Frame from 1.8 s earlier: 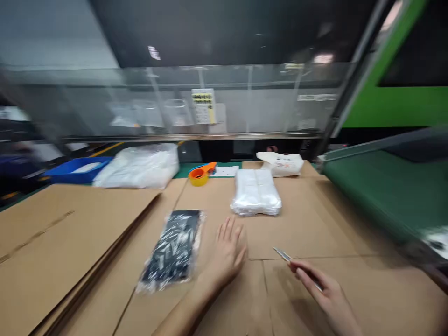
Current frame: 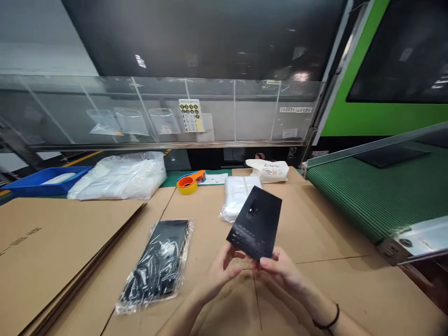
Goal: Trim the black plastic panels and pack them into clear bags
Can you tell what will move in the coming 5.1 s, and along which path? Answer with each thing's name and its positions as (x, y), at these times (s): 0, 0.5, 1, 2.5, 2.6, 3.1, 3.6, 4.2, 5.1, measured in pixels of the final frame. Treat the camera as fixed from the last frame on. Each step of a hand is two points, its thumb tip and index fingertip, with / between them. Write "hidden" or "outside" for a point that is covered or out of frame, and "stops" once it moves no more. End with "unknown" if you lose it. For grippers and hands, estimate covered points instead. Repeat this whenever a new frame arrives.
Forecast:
black plastic panel: (255, 223) (232, 258) (241, 257) (246, 245) (246, 245) (242, 242) (243, 240) (246, 235) (249, 235)
left hand: (240, 265)/(245, 244) (203, 246)/(213, 243) (201, 241)/(217, 243) (208, 236)/(219, 237) (208, 236)/(218, 238) (217, 239)/(216, 231) (213, 246)/(210, 227) (215, 253)/(203, 232) (223, 260)/(209, 233)
right hand: (263, 263)/(255, 260) (268, 239)/(260, 241) (271, 238)/(266, 241) (284, 236)/(269, 238) (283, 237)/(268, 240) (265, 239)/(261, 237) (269, 245)/(272, 227) (268, 246)/(285, 224) (268, 240)/(279, 219)

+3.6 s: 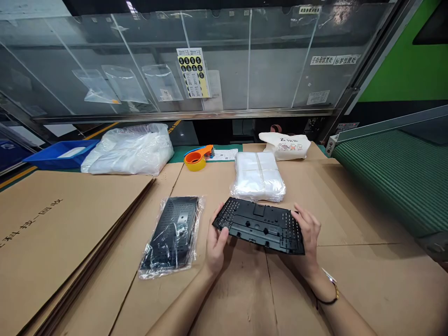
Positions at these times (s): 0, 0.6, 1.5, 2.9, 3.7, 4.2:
black plastic panel: (259, 225) (263, 219) (266, 219) (334, 188) (321, 192) (318, 193)
left hand: (225, 226)/(221, 206) (227, 233)/(214, 211) (235, 240)/(220, 213) (239, 199)/(247, 194) (248, 190)/(247, 192) (252, 188)/(250, 189)
right hand: (286, 228)/(292, 212) (285, 229)/(309, 209) (285, 224)/(299, 202) (337, 216)/(333, 221) (331, 221)/(325, 218) (328, 222)/(321, 217)

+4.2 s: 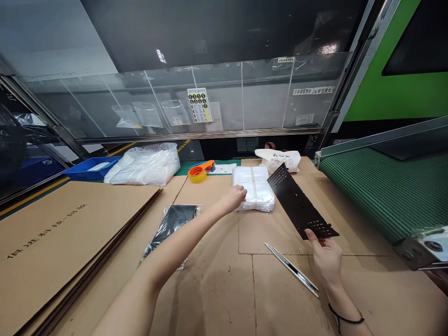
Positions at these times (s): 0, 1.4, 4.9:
black plastic panel: (299, 203) (275, 214) (268, 267)
clear plastic bag: (252, 189) (251, 188) (271, 268)
left hand: (244, 198)/(242, 199) (251, 193)/(246, 196) outside/(228, 259)
right hand: (306, 229)/(305, 225) (288, 237)/(285, 240) (260, 298)/(259, 278)

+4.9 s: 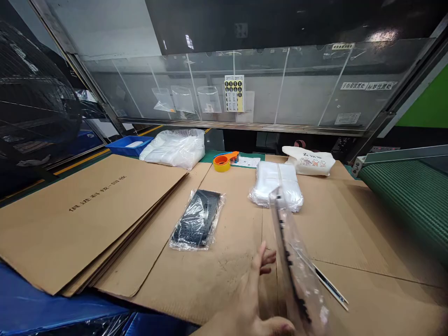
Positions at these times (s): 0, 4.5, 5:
black plastic panel: (294, 266) (237, 230) (237, 230)
clear plastic bag: (298, 268) (237, 234) (237, 234)
right hand: (285, 294)/(283, 275) (267, 282)/(258, 275) (267, 283)/(258, 275)

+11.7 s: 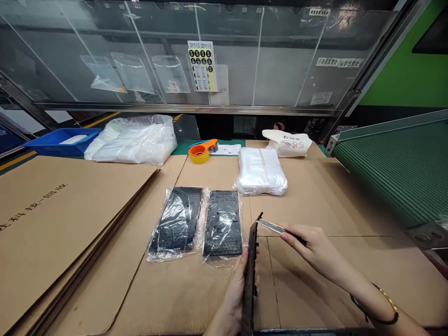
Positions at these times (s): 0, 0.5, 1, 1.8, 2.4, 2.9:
silver utility knife: (281, 231) (280, 233) (278, 237) (276, 244) (277, 243) (293, 231)
right hand: (283, 233)/(273, 235) (283, 235)/(272, 232) (282, 241)/(274, 243) (280, 245)/(269, 243) (281, 245)/(270, 244) (296, 236)/(292, 225)

